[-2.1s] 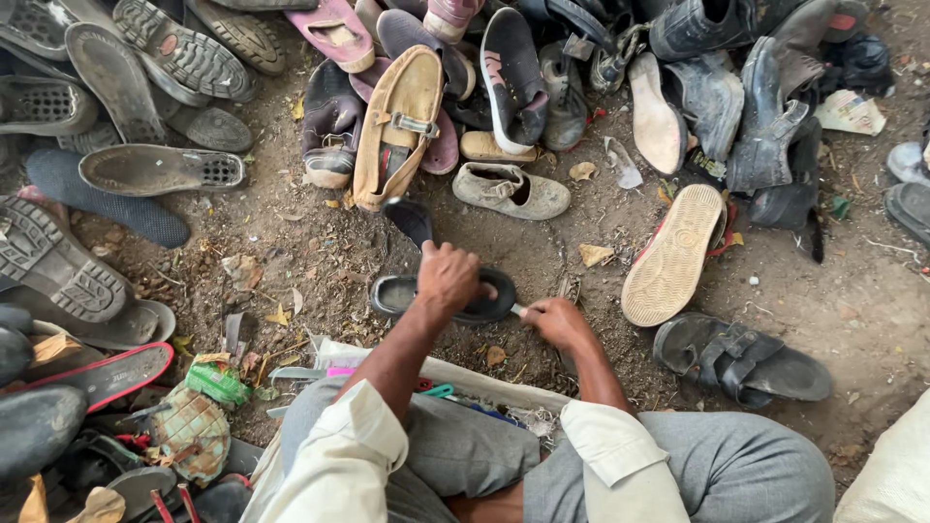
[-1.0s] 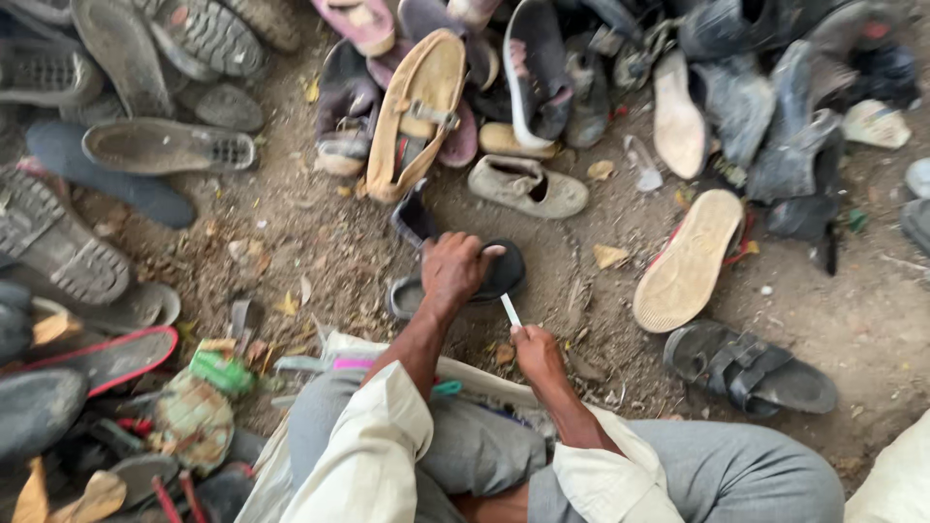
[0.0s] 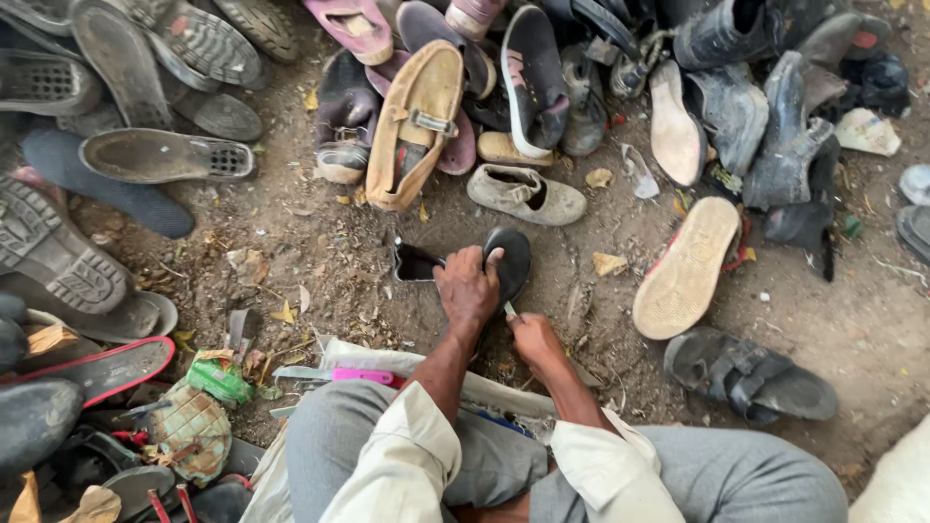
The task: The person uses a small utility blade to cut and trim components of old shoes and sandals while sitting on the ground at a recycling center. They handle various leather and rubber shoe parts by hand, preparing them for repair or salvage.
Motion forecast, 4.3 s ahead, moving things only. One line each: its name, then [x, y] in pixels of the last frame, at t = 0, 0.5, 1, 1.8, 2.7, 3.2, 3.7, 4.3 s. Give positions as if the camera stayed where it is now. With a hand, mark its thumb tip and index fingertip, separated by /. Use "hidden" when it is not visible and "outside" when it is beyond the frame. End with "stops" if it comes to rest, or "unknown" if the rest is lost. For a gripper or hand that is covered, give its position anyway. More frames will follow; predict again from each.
utility knife with red handle: [510, 312] [500, 327] [493, 335] [491, 360] [524, 330] [543, 312] [519, 323] [517, 321]
black shoe upper: [456, 264] [453, 258] [454, 252] [453, 258] [452, 257] [397, 221] [428, 289] [434, 288]
left hand: [498, 247]/[482, 259] [498, 242]/[484, 255] [497, 242]/[484, 254] [497, 238]/[481, 252] [496, 234]/[483, 250] [422, 200]/[407, 217] [480, 290]/[462, 276] [491, 322]/[467, 275]
right hand: [509, 314]/[514, 334] [504, 333]/[503, 353] [497, 344]/[492, 363] [498, 371]/[503, 389] [481, 399]/[480, 415] [564, 335]/[563, 355] [536, 338]/[528, 347] [535, 334]/[526, 344]

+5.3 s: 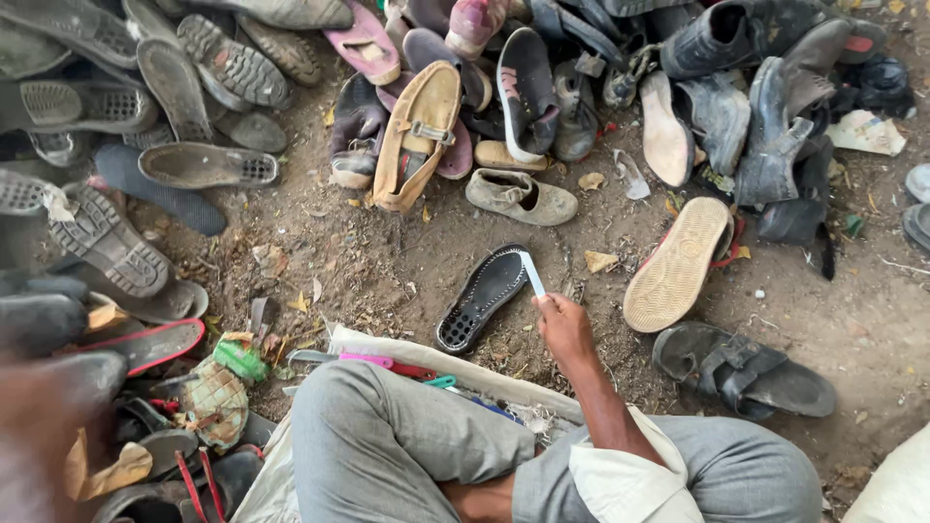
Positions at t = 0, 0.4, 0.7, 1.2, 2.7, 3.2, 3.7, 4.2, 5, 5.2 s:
utility knife with red handle: [533, 276] [543, 281] [555, 276] [551, 272] [634, 273] [554, 292] [552, 297] [550, 301] [544, 299] [542, 298]
dusty dark gray strap shoe: [770, 138] [770, 138] [770, 138] [770, 138] [573, 248] [532, 249] [530, 254] stops
left hand: [382, 312]/[379, 298] [439, 341]/[413, 323] [485, 317]/[472, 300] [471, 282]/[460, 260] [550, 324]/[547, 267] [486, 285]/[486, 275] [520, 276]/[516, 278] [519, 281]/[522, 276] [524, 282]/[519, 278] [524, 275]/[519, 273]
right hand: [545, 301]/[533, 304] [546, 305]/[538, 310] [550, 300]/[545, 304] [545, 300]/[540, 304] [598, 295]/[610, 285] [560, 311]/[567, 306] [543, 283]/[551, 288] [555, 318]/[559, 330] [551, 306]/[553, 307] [545, 309]/[542, 320]

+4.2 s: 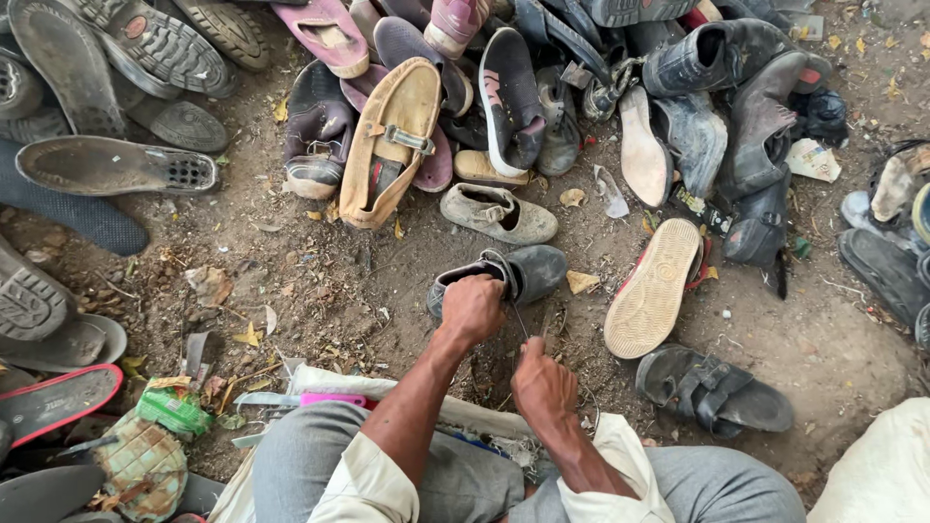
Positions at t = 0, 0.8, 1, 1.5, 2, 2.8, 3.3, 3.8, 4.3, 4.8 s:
left hand: [491, 307]/[494, 301] [496, 308]/[491, 303] [497, 300]/[491, 297] [494, 304]/[487, 304] [502, 303]/[487, 303] [505, 306]/[487, 302] [501, 340]/[489, 339] [513, 321]/[497, 324] stops
right hand: [528, 344]/[531, 355] [519, 327]/[520, 327] [512, 330]/[509, 340] [503, 325]/[495, 329] [487, 328]/[483, 340] [467, 346]/[458, 358] [498, 344]/[495, 346] [501, 369]/[492, 367] [484, 387]/[478, 386] [476, 397]/[465, 394]

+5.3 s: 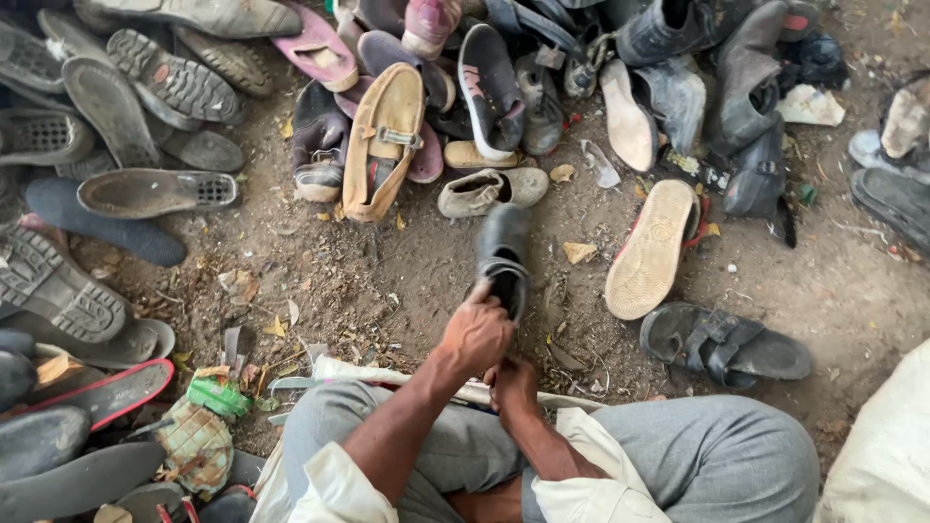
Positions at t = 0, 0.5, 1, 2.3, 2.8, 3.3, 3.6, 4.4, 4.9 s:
utility knife with red handle: hidden [520, 309] [522, 319] [512, 316] [508, 291] [512, 290] [515, 287] [508, 307] [499, 315]
dusty dark gray strap shoe: [503, 266] [461, 256] [463, 244] [436, 272] [433, 255] [440, 303] [450, 305] [456, 302] [459, 303]
left hand: [496, 331]/[486, 336] [513, 304]/[508, 305] [510, 285]/[511, 280] [516, 274]/[508, 279] [490, 280]/[487, 264] [499, 283]/[486, 283] [503, 281]/[495, 274] [501, 273]/[494, 267] [498, 263]/[489, 258]
right hand: [497, 355]/[487, 366] [528, 314]/[522, 327] [523, 326]/[521, 341] [506, 319]/[497, 329] [509, 302]/[509, 307] [514, 298]/[511, 304] [516, 292]/[517, 301] [509, 324]/[511, 334] [498, 313]/[503, 321]

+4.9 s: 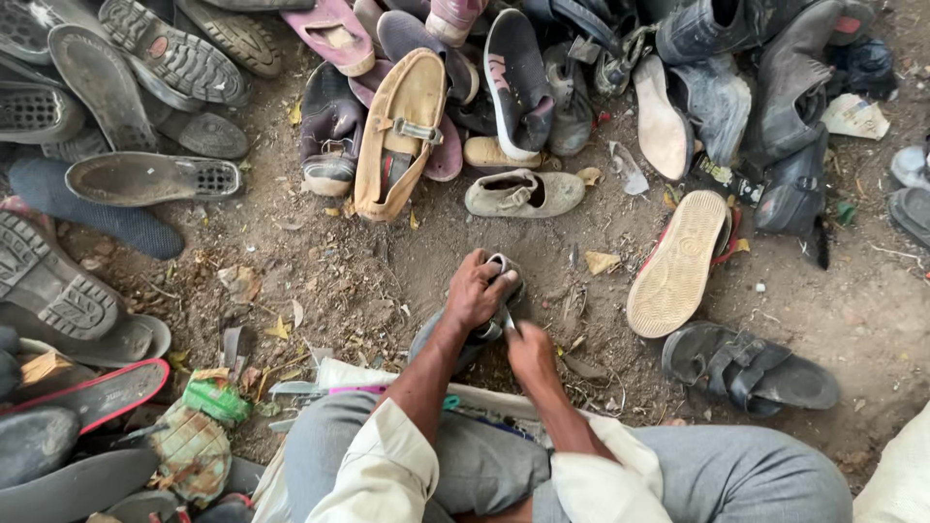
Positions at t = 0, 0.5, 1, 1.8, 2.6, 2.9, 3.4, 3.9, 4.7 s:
utility knife with red handle: [509, 323] [506, 312] [494, 338] hidden [497, 331] [493, 325] [489, 344] [485, 365] [498, 360]
dusty dark gray strap shoe: [469, 312] [471, 303] [473, 300] [482, 276] [481, 263] [478, 263] [475, 252] [471, 251] [482, 274]
left hand: [513, 272]/[502, 265] [508, 265]/[500, 263] [492, 250]/[488, 246] [484, 314]/[478, 307] [489, 305]/[482, 299] [492, 301]/[483, 297] [486, 286]/[480, 286] [484, 274]/[480, 275] [488, 329]/[516, 315]
right hand: [508, 321]/[513, 329] [507, 323]/[507, 339] [496, 347]/[496, 353] [497, 307]/[500, 311] [497, 346]/[501, 352] [492, 329]/[491, 338] [493, 355]/[491, 344] [485, 379]/[479, 387] [498, 365]/[491, 367]

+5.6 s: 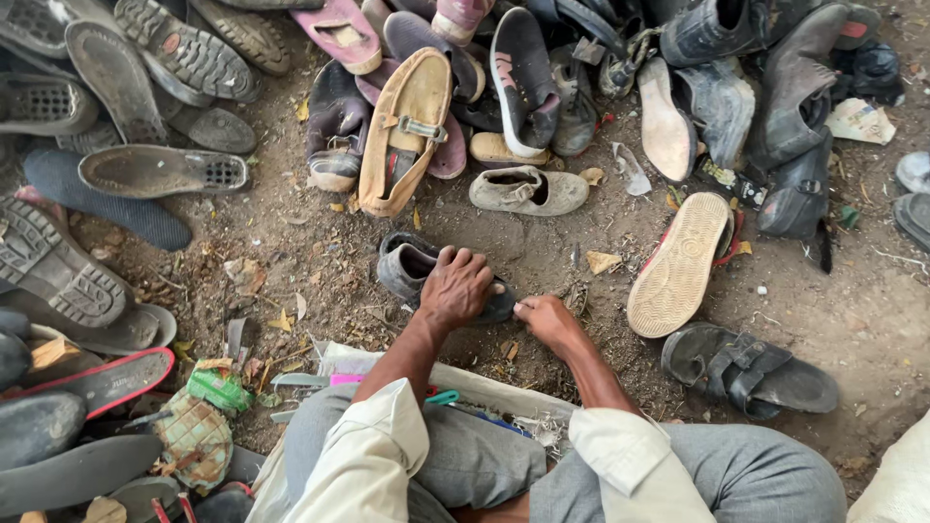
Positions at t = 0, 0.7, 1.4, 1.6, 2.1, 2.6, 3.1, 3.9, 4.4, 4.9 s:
utility knife with red handle: [517, 308] [502, 338] [515, 296] [511, 285] [504, 291] [498, 300] [480, 322] [472, 328] [473, 326] [467, 315]
dusty dark gray strap shoe: [439, 279] [441, 274] [446, 293] [447, 291] [450, 285] [451, 284] [451, 279] [454, 280] [454, 277] [456, 270]
left hand: [499, 285]/[482, 279] [498, 280]/[482, 279] [498, 270]/[488, 252] [493, 263]/[485, 254] [493, 254]/[486, 249] [490, 247]/[481, 243] [486, 244]/[476, 241] [484, 242]/[470, 247] [482, 236]/[470, 238] [477, 229]/[467, 234]
right hand: [520, 308]/[524, 327] [503, 348]/[508, 356] [517, 303]/[522, 309] [513, 289]/[516, 296] [504, 299]/[509, 305] [491, 301]/[496, 303] [479, 329]/[482, 344] [473, 340]/[475, 348] [475, 336]/[480, 345] [474, 323]/[468, 331]

